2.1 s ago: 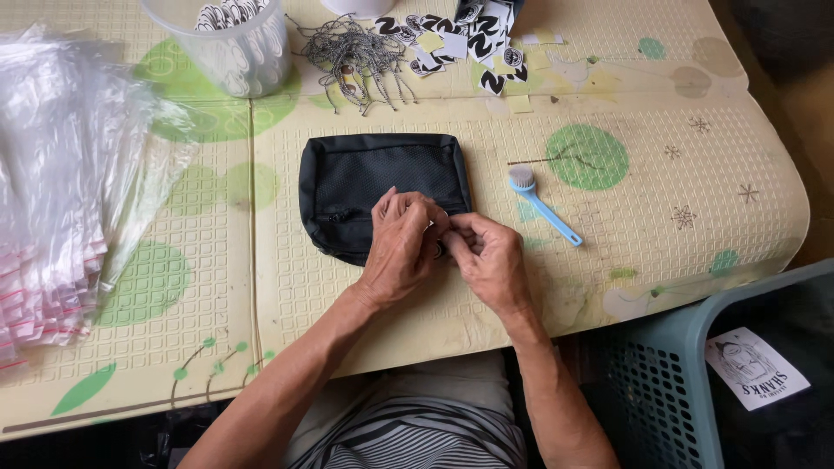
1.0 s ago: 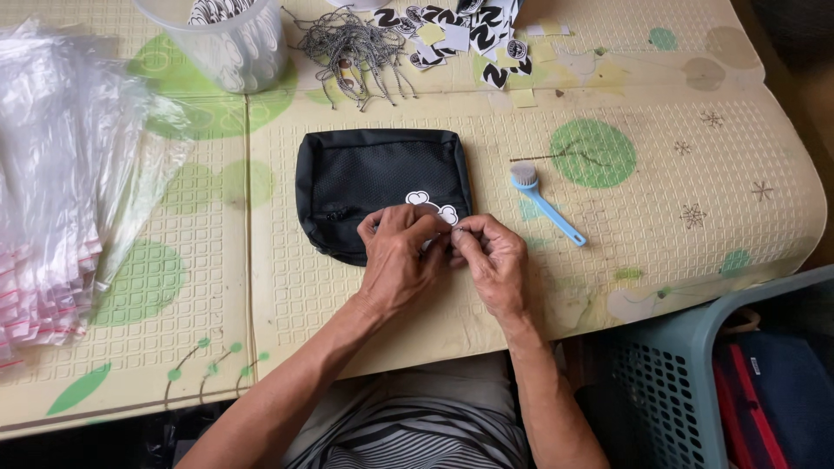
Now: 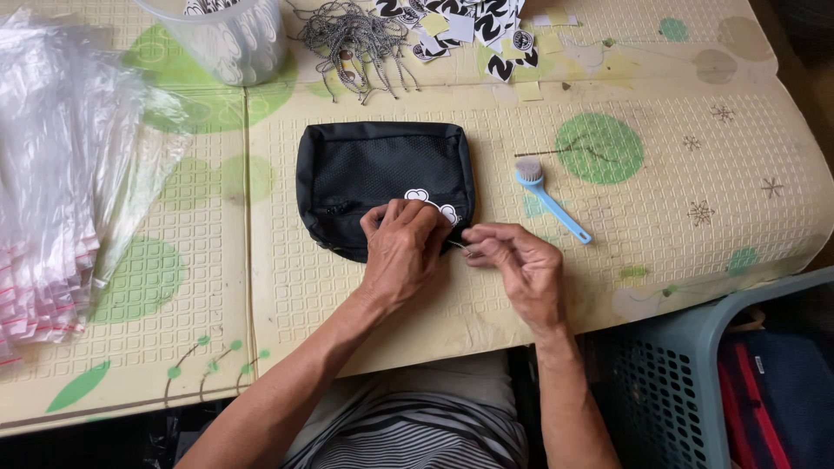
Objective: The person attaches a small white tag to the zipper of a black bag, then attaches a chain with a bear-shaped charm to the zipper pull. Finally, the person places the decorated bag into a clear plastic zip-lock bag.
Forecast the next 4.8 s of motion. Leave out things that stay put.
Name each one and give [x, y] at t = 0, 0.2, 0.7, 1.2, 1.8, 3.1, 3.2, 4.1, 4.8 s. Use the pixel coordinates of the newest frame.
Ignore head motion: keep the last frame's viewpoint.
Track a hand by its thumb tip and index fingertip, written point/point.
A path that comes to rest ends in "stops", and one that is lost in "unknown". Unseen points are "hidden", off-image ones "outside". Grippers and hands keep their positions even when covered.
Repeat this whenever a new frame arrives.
left hand: [446, 231]/[443, 230] [445, 233]/[444, 231] [445, 236]/[442, 233] [442, 234]/[442, 232] [439, 236]/[436, 235] [441, 233]/[433, 222] [433, 228]/[436, 213] [426, 221]/[419, 221] [326, 194]/[302, 177]
right hand: [480, 241]/[472, 233] [480, 233]/[472, 225] [456, 239]/[451, 244] [455, 227]/[457, 231] [458, 237]/[454, 240] [461, 238]/[452, 240] [461, 236]/[455, 240] [460, 244]/[457, 251] [459, 216]/[469, 195]

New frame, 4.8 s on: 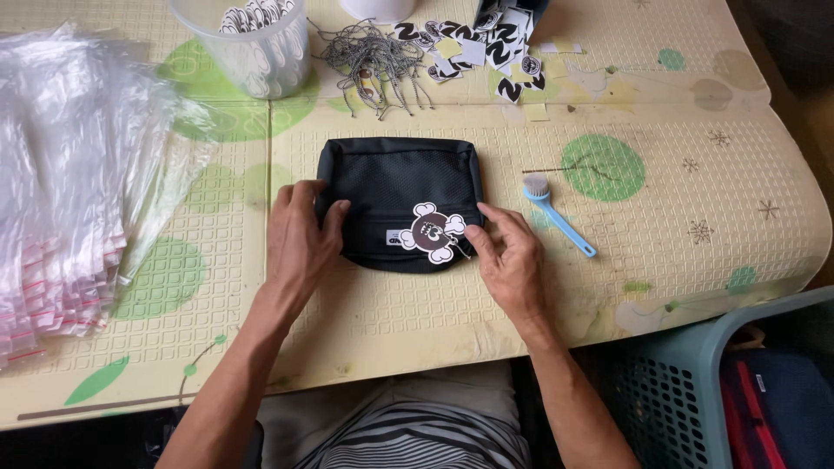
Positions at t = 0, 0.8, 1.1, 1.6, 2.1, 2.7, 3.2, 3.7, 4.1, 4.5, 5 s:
left hand: [343, 203]/[321, 186] [326, 201]/[313, 190] stops
right hand: [470, 227]/[480, 207] [506, 161]/[506, 156] [529, 90]/[525, 80] [509, 41]/[502, 5] [520, 52]/[503, 37] [489, 67]/[469, 45] [497, 86]/[497, 74] [532, 79]/[530, 90] [499, 73]/[486, 51] [570, 46]/[564, 60] [549, 54]/[541, 40]

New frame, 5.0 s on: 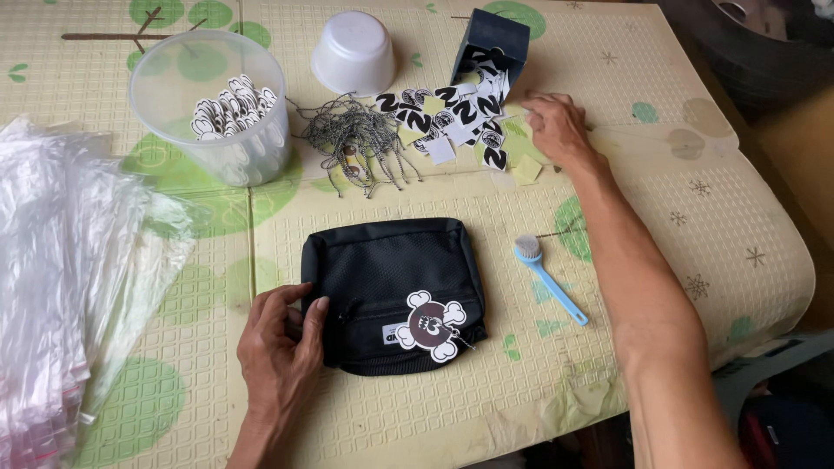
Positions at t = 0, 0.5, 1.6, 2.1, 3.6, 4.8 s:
CHIPIND logo sticker: [536, 118] [532, 129] [523, 121] [512, 155] [379, 285] [375, 291]
right hand: [531, 116]/[521, 103] [525, 132]/[523, 117] [547, 113]/[532, 113] [534, 169]/[524, 155] [382, 290]/[375, 287] [380, 296]/[371, 285]

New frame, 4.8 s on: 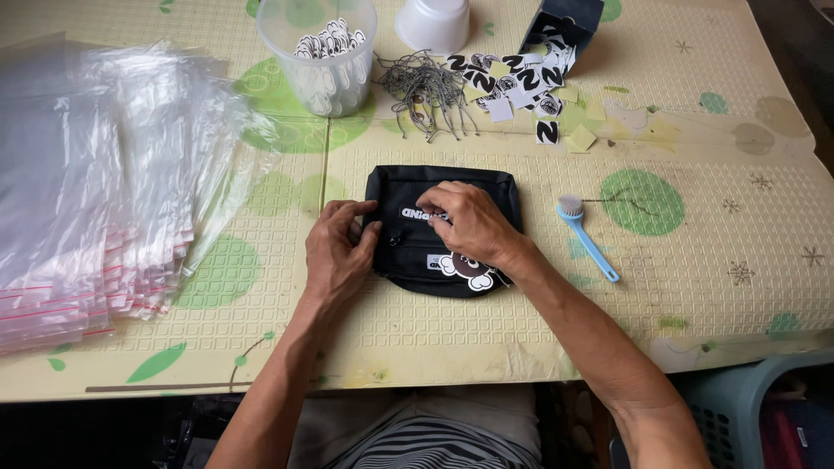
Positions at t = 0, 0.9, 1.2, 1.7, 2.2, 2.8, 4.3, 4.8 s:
CHIPIND logo sticker: [425, 215] [420, 217] [424, 219] [423, 220] [425, 220] [438, 234] stops
left hand: [375, 224]/[375, 202] [372, 225]/[388, 207] [372, 235]/[395, 212] [371, 224]/[385, 204] [378, 229]/[398, 215] [374, 231]/[387, 200] [8, 260]/[33, 232] [12, 199]/[5, 227]
right hand: [428, 221]/[422, 209] [500, 227]/[502, 215] [499, 227]/[501, 216] [509, 224]/[504, 219] [505, 228]/[502, 217] [509, 229]/[511, 214] [505, 225]/[512, 211] [512, 227]/[518, 211]

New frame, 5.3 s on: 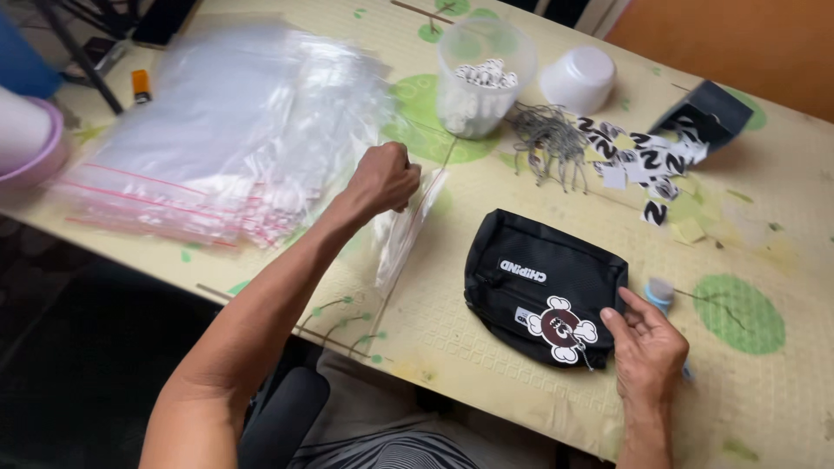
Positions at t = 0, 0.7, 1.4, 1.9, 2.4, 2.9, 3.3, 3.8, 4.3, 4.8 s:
black zippered pouch: [545, 287] [545, 287] [545, 287] [549, 293] [555, 294] [547, 291] [544, 276] [557, 264] [551, 267] [543, 266]
clear zip-lock bag: [358, 182] [412, 201] [407, 205] [417, 210] [411, 200] stops
left hand: [403, 172]/[403, 192] [480, 172]/[472, 202] [457, 223]/[461, 211] [470, 225]/[480, 218] [466, 224]/[476, 220] [473, 254]/[489, 233] [475, 258]/[496, 240] [473, 253]/[495, 237] [463, 258]/[494, 232] [468, 260]/[492, 235]
right hand: [604, 310]/[624, 288] [495, 222]/[511, 208] [503, 229]/[518, 219] [551, 246]/[552, 228] [563, 246]/[557, 226] [549, 238]/[535, 217] [547, 220]/[536, 203] [495, 298]/[509, 273] [494, 280]/[484, 272] [481, 278]/[481, 289]

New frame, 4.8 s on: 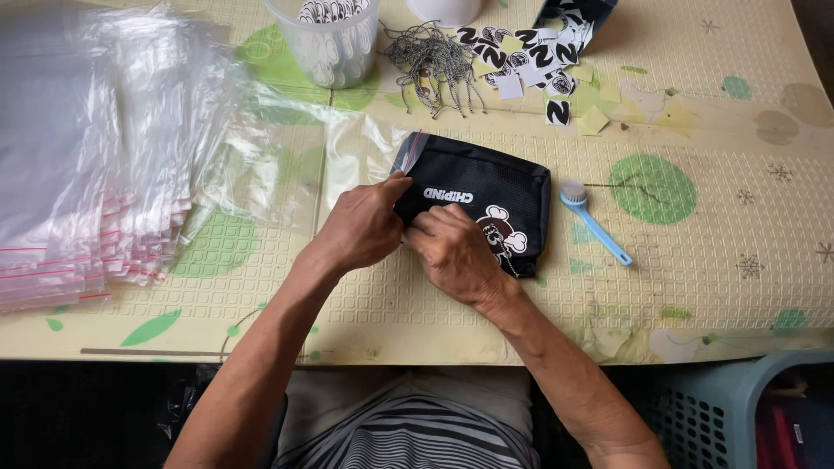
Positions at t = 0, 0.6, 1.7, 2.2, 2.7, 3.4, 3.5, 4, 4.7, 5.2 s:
black zippered pouch: [469, 203] [471, 206] [444, 199] [405, 194] [395, 196] [378, 196] [383, 197] [413, 210] [398, 209] [396, 205]
clear zip-lock bag: [313, 167] [316, 171] [314, 176] [306, 176] [298, 177] [297, 177] [300, 180] [320, 190] [325, 184] [323, 183]
left hand: [390, 218]/[411, 184] [397, 220]/[417, 182] [408, 169]/[403, 147] [397, 161]/[400, 157] [381, 121]/[378, 125] [392, 127]/[383, 134] [395, 126]/[386, 135] [420, 134]/[414, 143] [430, 140]/[423, 124] [410, 243]/[399, 241]
right hand: [408, 234]/[412, 245] [468, 213]/[483, 192] [497, 220]/[518, 187] [466, 207]/[486, 176] [430, 287]/[462, 161] [407, 255]/[425, 179] [418, 250]/[440, 181] [450, 270]/[466, 225] [441, 256]/[465, 203] [446, 266]/[452, 229]

